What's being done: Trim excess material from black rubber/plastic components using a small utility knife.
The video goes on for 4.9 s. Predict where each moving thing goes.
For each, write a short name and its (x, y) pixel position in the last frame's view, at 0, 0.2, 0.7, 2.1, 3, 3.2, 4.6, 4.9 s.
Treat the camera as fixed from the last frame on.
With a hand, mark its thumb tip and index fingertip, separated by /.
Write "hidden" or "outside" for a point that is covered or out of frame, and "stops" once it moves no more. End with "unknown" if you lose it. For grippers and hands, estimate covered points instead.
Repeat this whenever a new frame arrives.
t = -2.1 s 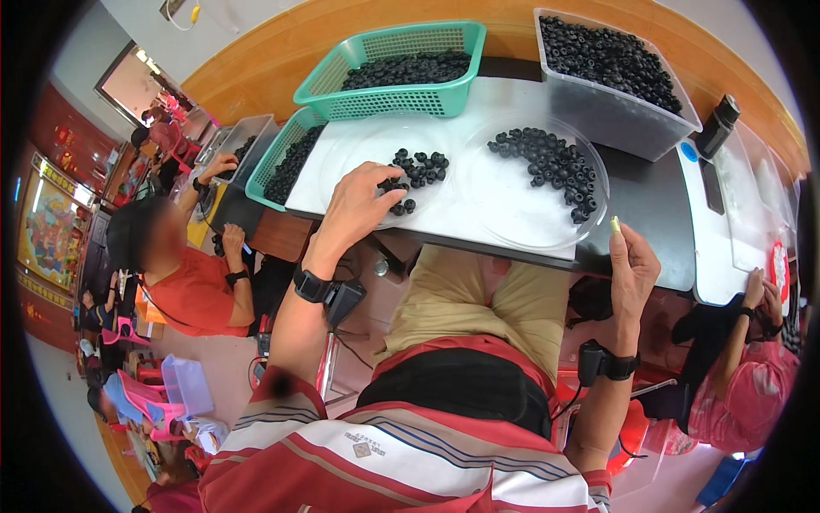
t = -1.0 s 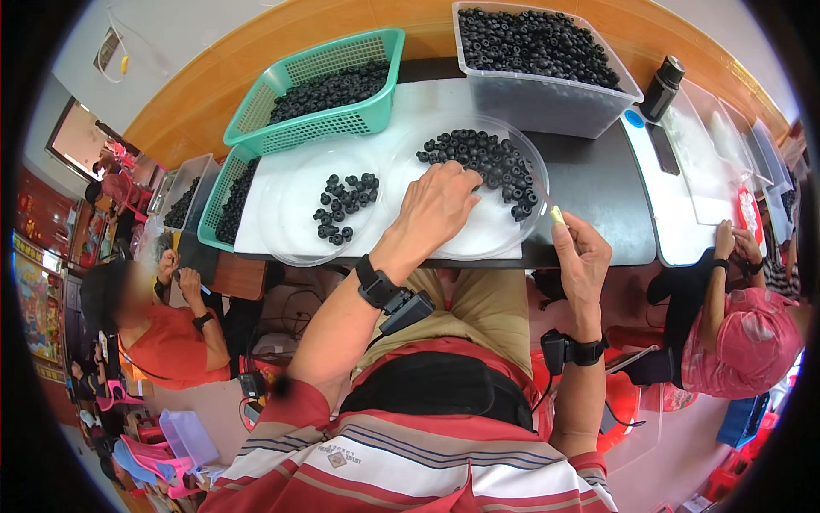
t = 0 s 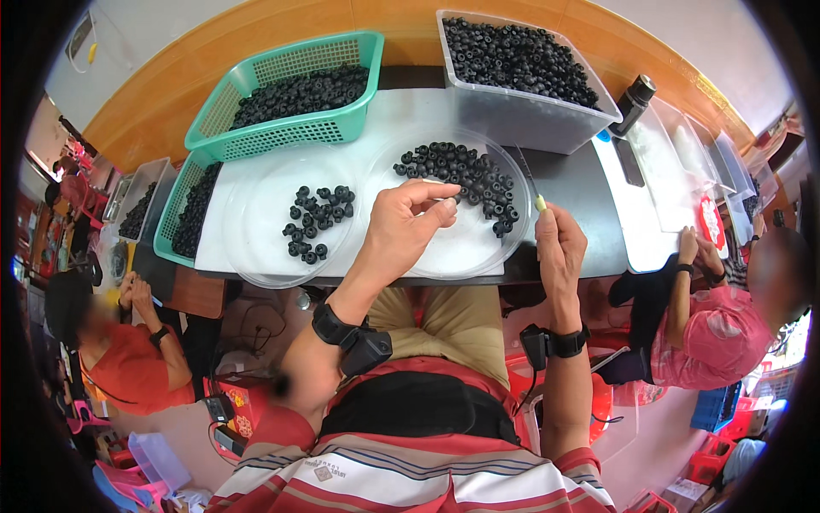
small knife with pale yellow handle: (539, 203) (531, 186) (524, 183) (488, 184) (490, 161) (491, 162) (506, 163) (500, 175)
black rubber cap: (456, 198) (453, 195) (449, 197) (330, 232) (337, 233) (343, 234) (382, 236) (389, 203)
clear round plastic plate: (448, 200) (448, 200) (446, 202) (410, 198) (409, 186) stops
left hand: (452, 206)/(457, 192) (447, 202)/(452, 189) (454, 211)/(452, 190) (332, 239)/(325, 228) (338, 242)/(330, 230) (343, 244)/(336, 232) (377, 248)/(379, 229) (379, 211)/(387, 193)
right hand: (543, 214)/(536, 208) (534, 197)/(528, 193) (528, 192)/(523, 192) (484, 214)/(482, 193) (480, 179)/(487, 167) (484, 178)/(489, 168) (501, 177)/(503, 163) (505, 187)/(502, 169)

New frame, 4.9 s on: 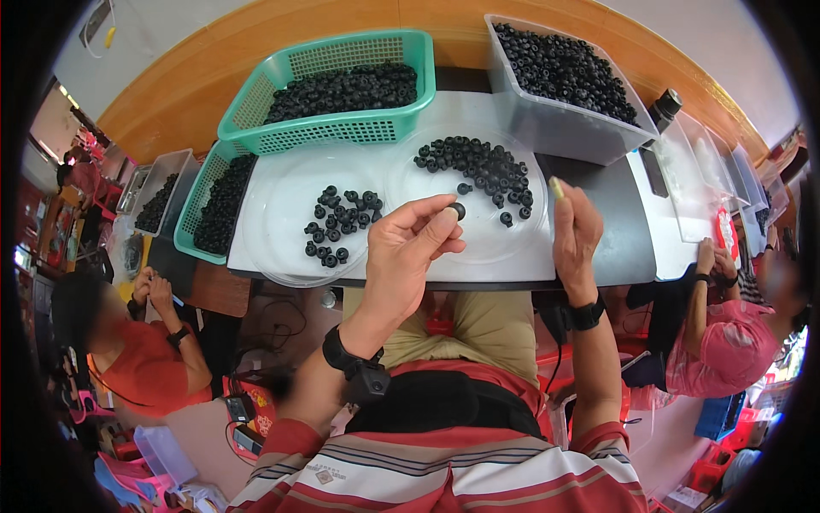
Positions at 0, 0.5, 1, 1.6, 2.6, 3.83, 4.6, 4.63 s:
small knife with pale yellow handle: (555, 186) (528, 238) (566, 215) (568, 235) (577, 231) (573, 233) stops
black rubber cap: (456, 210) (495, 205) (530, 251) (547, 254) (324, 199) hidden hidden hidden
black rubber cap: hidden hidden hidden hidden hidden (505, 225) (514, 205) (514, 204)
left hand: (447, 218)/(452, 200) (481, 210)/(489, 198) (517, 243)/(524, 226) (538, 252)/(544, 241) (320, 207)/(315, 198) (502, 234)/(505, 223) (514, 210)/(511, 197) (514, 209)/(511, 196)
right hand: (559, 199)/(556, 180) (531, 256)/(540, 224) (563, 234)/(566, 215) (568, 255)/(572, 232) (583, 245)/(580, 226) (577, 245)/(577, 227) stops

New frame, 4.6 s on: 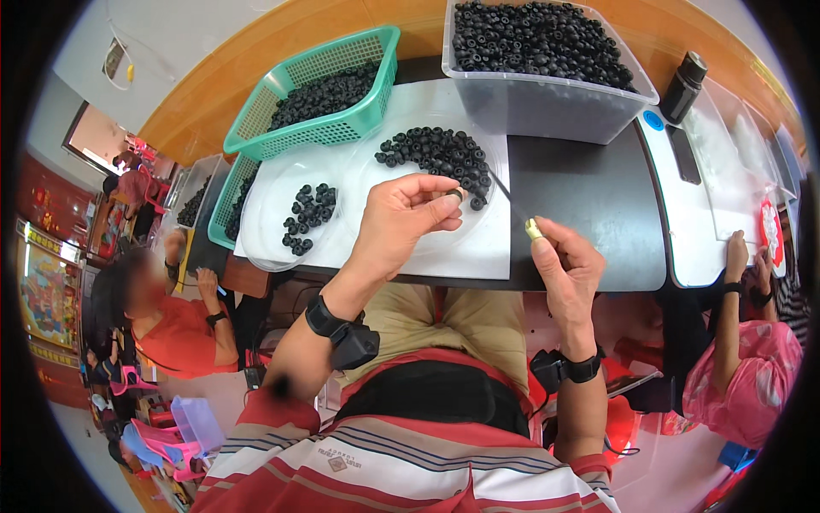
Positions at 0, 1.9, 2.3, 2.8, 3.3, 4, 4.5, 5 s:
small knife with pale yellow handle: (532, 228) (510, 231) (523, 224) (525, 226) (528, 227) (489, 240) (539, 213) (498, 232)
black rubber cap: (456, 195) (362, 217) (328, 208) hidden hidden hidden hidden hidden
black rubber cap: hidden (415, 182) (415, 182) (423, 177) (428, 196) (445, 197) (444, 228) (434, 213)
left hand: (452, 200)/(455, 186) (355, 226)/(355, 212) (334, 213)/(328, 199) (423, 184)/(423, 172) (430, 202)/(430, 190) (426, 197)/(443, 190) (428, 222)/(447, 219) (418, 211)/(434, 205)
right hand: (537, 242)/(539, 222) (509, 251)/(517, 225) (526, 238)/(529, 217) unknown

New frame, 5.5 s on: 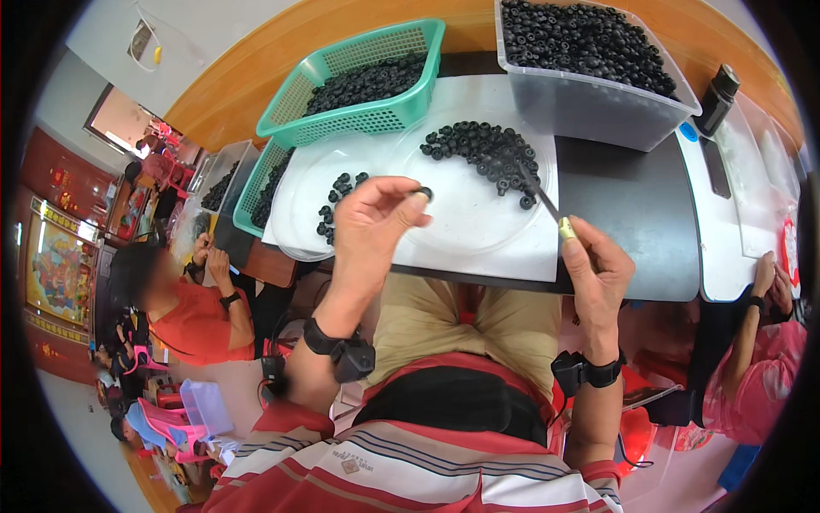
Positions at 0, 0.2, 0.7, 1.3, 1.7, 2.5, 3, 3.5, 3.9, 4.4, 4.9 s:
small knife with pale yellow handle: (565, 227) (573, 226) (581, 221) (578, 226) (577, 226) (557, 234) (556, 234) (557, 239) (563, 232) (566, 228) (567, 225)
black rubber cap: (424, 194) (370, 189) hidden hidden hidden hidden hidden hidden hidden hidden hidden
black rubber cap: (527, 203) (527, 203) (527, 203) (523, 205) (523, 198) (522, 185) (516, 190) (510, 196) (513, 208) (454, 212) (347, 199)
left hand: (420, 201)/(419, 187) (373, 194)/(365, 183) (509, 214)/(511, 196) (519, 217)/(525, 199) (525, 213)/(527, 194) (507, 183)/(517, 178) (501, 196)/(513, 189) (491, 199)/(505, 188) (496, 207)/(509, 200) (444, 215)/(451, 199) (350, 206)/(344, 191)
right hand: (566, 244)/(572, 222) (574, 240)/(577, 218) (584, 236)/(584, 218) (580, 242)/(581, 221) (580, 241)/(582, 220) (558, 251)/(565, 229) (556, 250)/(565, 227) (560, 255)/(566, 230) (563, 249)/(570, 225) (569, 245)/(572, 223) (568, 240)/(572, 220)

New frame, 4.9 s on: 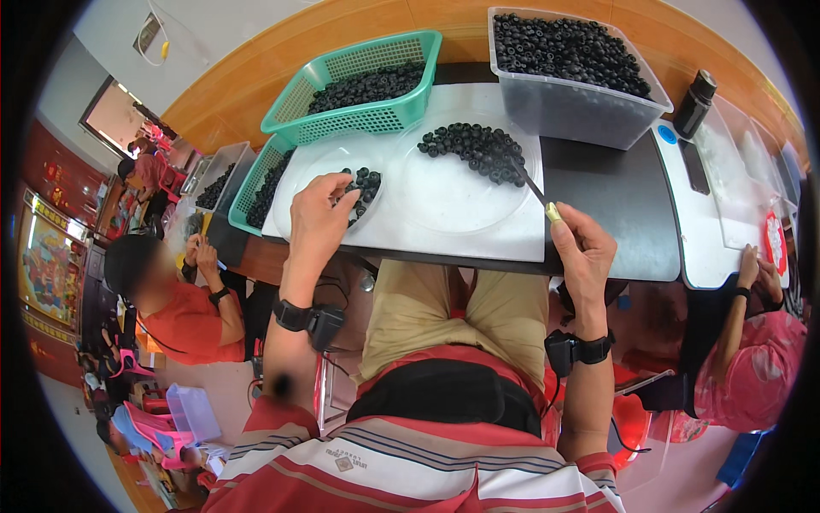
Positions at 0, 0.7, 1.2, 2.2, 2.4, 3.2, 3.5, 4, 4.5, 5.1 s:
small knife with pale yellow handle: (552, 212) (553, 207) (553, 206) (555, 209) (554, 210) (518, 210) (513, 213) (524, 220) (540, 216) (557, 208)
black rubber cap: hidden hidden (493, 196) (502, 184) (494, 176) (474, 171) (473, 181) (476, 189) (478, 199) (360, 190)
left hand: (354, 195)/(348, 182) (493, 190)/(501, 174) (494, 204)/(494, 193) (499, 186)/(502, 179) (487, 175)/(491, 169) (465, 172)/(478, 172) (460, 182)/(469, 177) (459, 186)/(471, 180) (463, 198)/(474, 190) (362, 197)/(356, 186)
right hand: (554, 224)/(557, 208) (558, 220)/(558, 206) (558, 219)/(558, 205) (559, 222)/(558, 208) (558, 222)/(557, 207) (519, 225)/(526, 205) (514, 229)/(523, 205) (527, 236)/(534, 212) (540, 232)/(546, 213) (559, 220)/(561, 207)

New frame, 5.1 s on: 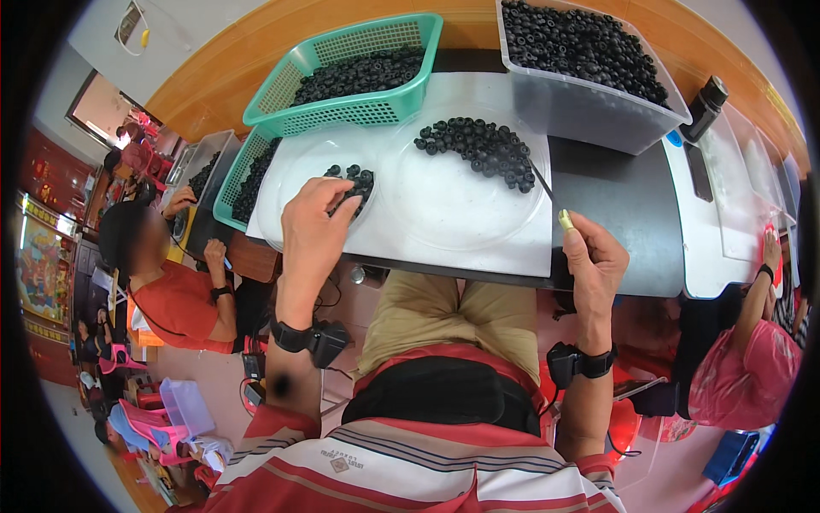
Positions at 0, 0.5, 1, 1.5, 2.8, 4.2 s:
black rubber cap: hidden hidden (504, 164) (511, 188) (521, 181) (542, 192)
left hand: (354, 202)/(347, 188) (494, 168)/(491, 152) (504, 176)/(496, 164) (513, 203)/(507, 193) (506, 178)/(513, 171) (526, 191)/(537, 182)
right hand: (568, 233)/(569, 217) (568, 234)/(570, 218) (568, 236)/(570, 220) (572, 236)/(572, 218) (563, 242)/(564, 226) (560, 250)/(571, 228)

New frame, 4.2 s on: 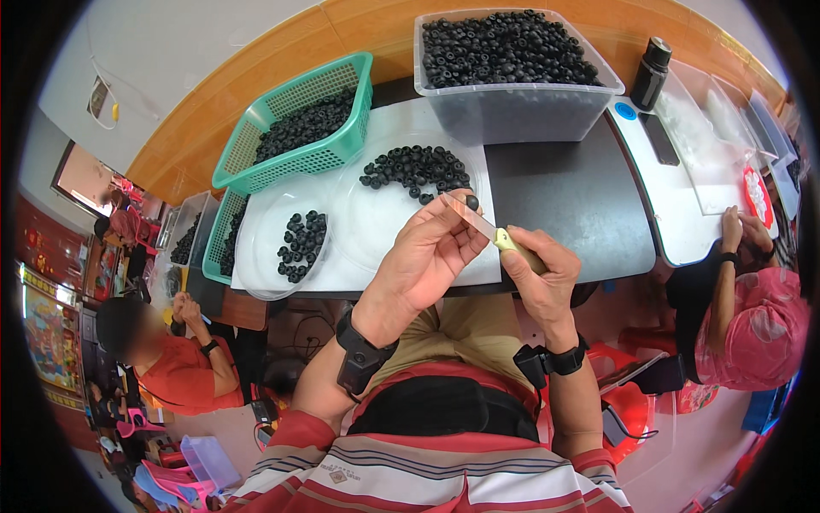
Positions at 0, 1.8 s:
black rubber cap: (471, 203) (424, 224)
left hand: (454, 205)/(467, 194) (413, 222)/(425, 213)

